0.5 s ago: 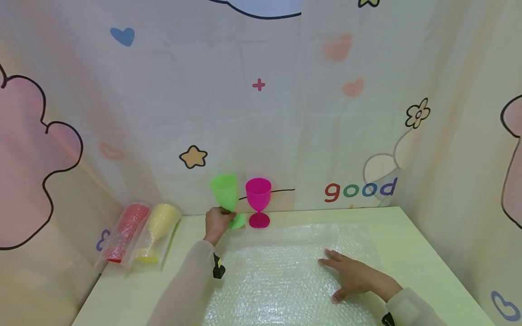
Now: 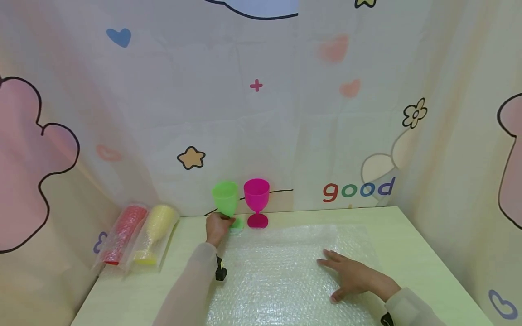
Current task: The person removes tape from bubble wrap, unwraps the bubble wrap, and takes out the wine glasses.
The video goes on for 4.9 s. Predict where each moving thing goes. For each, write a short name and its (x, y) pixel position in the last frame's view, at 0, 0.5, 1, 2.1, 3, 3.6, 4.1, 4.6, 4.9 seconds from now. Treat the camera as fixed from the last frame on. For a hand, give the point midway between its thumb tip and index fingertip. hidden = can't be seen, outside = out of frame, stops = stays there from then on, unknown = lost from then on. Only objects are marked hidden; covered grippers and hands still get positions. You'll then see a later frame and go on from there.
yellow plastic wine glass: (156, 232) (156, 232) (156, 232) (156, 232) (156, 232) (156, 232) (158, 230) (159, 226) (164, 224)
left hand: (238, 216) (239, 216) (232, 215) (197, 226) (165, 227) (168, 224) (163, 224) (163, 222) (168, 221)

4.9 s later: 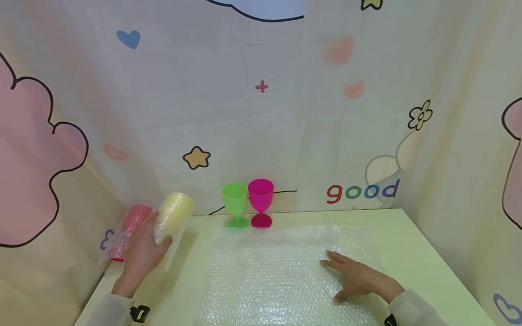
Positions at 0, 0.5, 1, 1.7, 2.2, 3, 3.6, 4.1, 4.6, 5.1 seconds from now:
yellow plastic wine glass: (170, 223) (189, 223) (225, 233) (258, 251) (265, 254) (274, 260) (275, 262) stops
clear bubble wrap sheet: (169, 229) (188, 231) (222, 243) (256, 262) (267, 265) (275, 268) (275, 271) (276, 271) (276, 273) (278, 275)
left hand: (173, 220) (191, 225) (221, 232) (251, 247) (260, 251) (269, 253) (280, 257) stops
right hand: (325, 273) (326, 273) (325, 273) (325, 272) (323, 272) (291, 250) (282, 250) stops

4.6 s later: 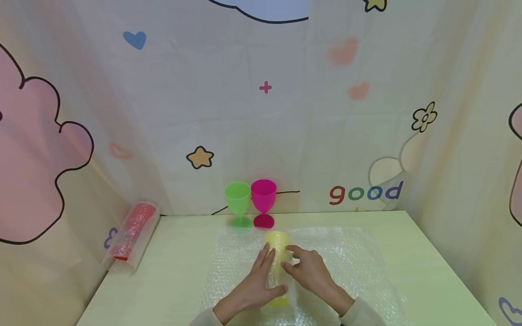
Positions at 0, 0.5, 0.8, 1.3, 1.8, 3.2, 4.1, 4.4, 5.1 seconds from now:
yellow plastic wine glass: (279, 260) (281, 263) (283, 264) (284, 265) (283, 265) (283, 267) (289, 269) stops
clear bubble wrap sheet: (279, 273) (282, 275) (284, 276) (284, 277) (285, 277) (286, 278) (291, 278) (290, 278) (288, 281)
left hand: (282, 259) (285, 260) (289, 261) (288, 263) (287, 263) (287, 265) (296, 260) (295, 260) (289, 263)
right hand: (285, 250) (287, 253) (290, 254) (291, 253) (292, 254) (301, 251) (298, 253) (300, 255) (305, 267)

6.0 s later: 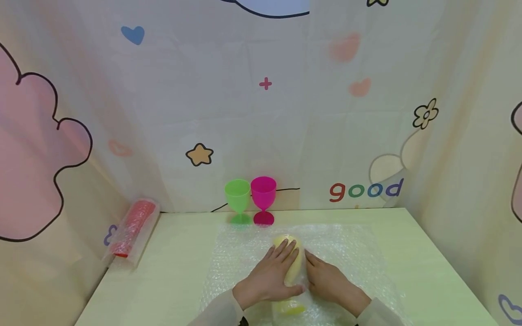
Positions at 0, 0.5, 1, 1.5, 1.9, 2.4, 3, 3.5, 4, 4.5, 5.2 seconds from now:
yellow plastic wine glass: (291, 268) (288, 267) (290, 267) (293, 267) (288, 268) (283, 268) (276, 267) (267, 267) (262, 267) stops
clear bubble wrap sheet: (292, 276) (288, 276) (291, 275) (291, 276) (287, 276) (280, 276) (273, 275) (276, 276) (277, 276) stops
left hand: (302, 259) (291, 261) unknown

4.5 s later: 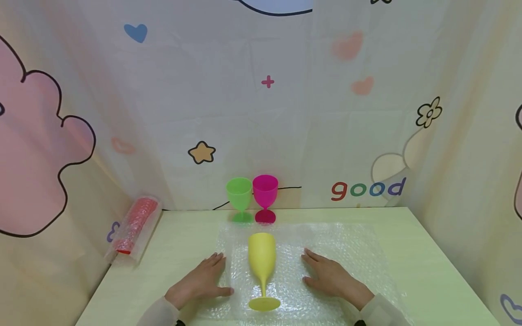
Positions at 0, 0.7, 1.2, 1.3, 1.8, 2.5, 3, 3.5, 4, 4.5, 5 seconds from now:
yellow plastic wine glass: (263, 265) (263, 265) (263, 265) (263, 265) (264, 265) (263, 265) (252, 244) (228, 219) (207, 203) (204, 195) (205, 195)
left hand: (235, 267) (225, 243) (258, 270) (260, 274) (264, 282) (265, 283) (261, 265) (241, 242) (224, 221) (222, 210) (220, 208)

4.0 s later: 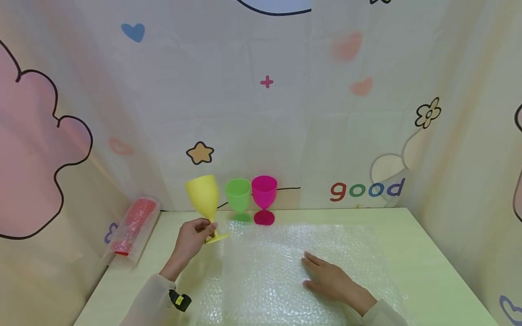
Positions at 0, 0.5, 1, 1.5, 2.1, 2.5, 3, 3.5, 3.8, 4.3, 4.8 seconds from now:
left hand: (223, 222) (221, 211) (219, 208) (221, 209) (222, 212) (217, 213) (210, 214) (193, 215) (180, 216) (155, 220) (151, 226)

